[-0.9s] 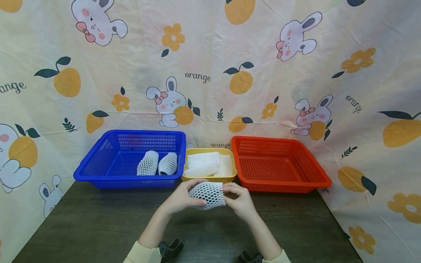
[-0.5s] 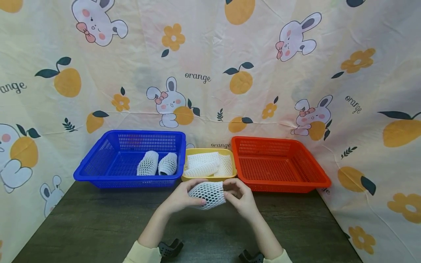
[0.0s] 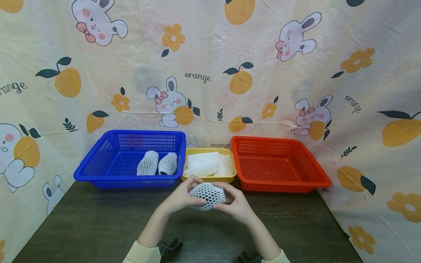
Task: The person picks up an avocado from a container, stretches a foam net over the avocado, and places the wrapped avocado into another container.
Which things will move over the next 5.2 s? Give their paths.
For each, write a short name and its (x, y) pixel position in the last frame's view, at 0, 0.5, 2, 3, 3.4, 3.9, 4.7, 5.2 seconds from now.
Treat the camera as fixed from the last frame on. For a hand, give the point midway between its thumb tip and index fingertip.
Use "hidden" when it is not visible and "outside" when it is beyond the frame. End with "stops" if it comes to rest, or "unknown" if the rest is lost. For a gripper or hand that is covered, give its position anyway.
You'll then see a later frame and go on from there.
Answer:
avocado in white foam net: (207, 196) (207, 193) (207, 184) (199, 178) (189, 176) (173, 170) (148, 159) (136, 149)
left hand: (204, 192) (204, 191) (193, 180) (195, 180) (184, 175) (167, 168) (143, 156) (132, 145)
right hand: (213, 194) (216, 191) (218, 187) (211, 182) (219, 181) (241, 178) (246, 182) (246, 183)

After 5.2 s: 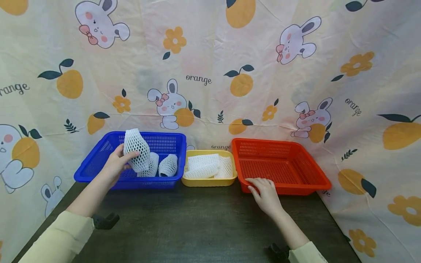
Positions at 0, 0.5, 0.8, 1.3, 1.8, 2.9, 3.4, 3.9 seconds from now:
avocado in white foam net: (137, 150) (131, 149) (127, 152) (125, 158) (127, 162) (131, 163) stops
left hand: (133, 146) (127, 146) (123, 148) (123, 155) (124, 161) (127, 165) (126, 163) (126, 161)

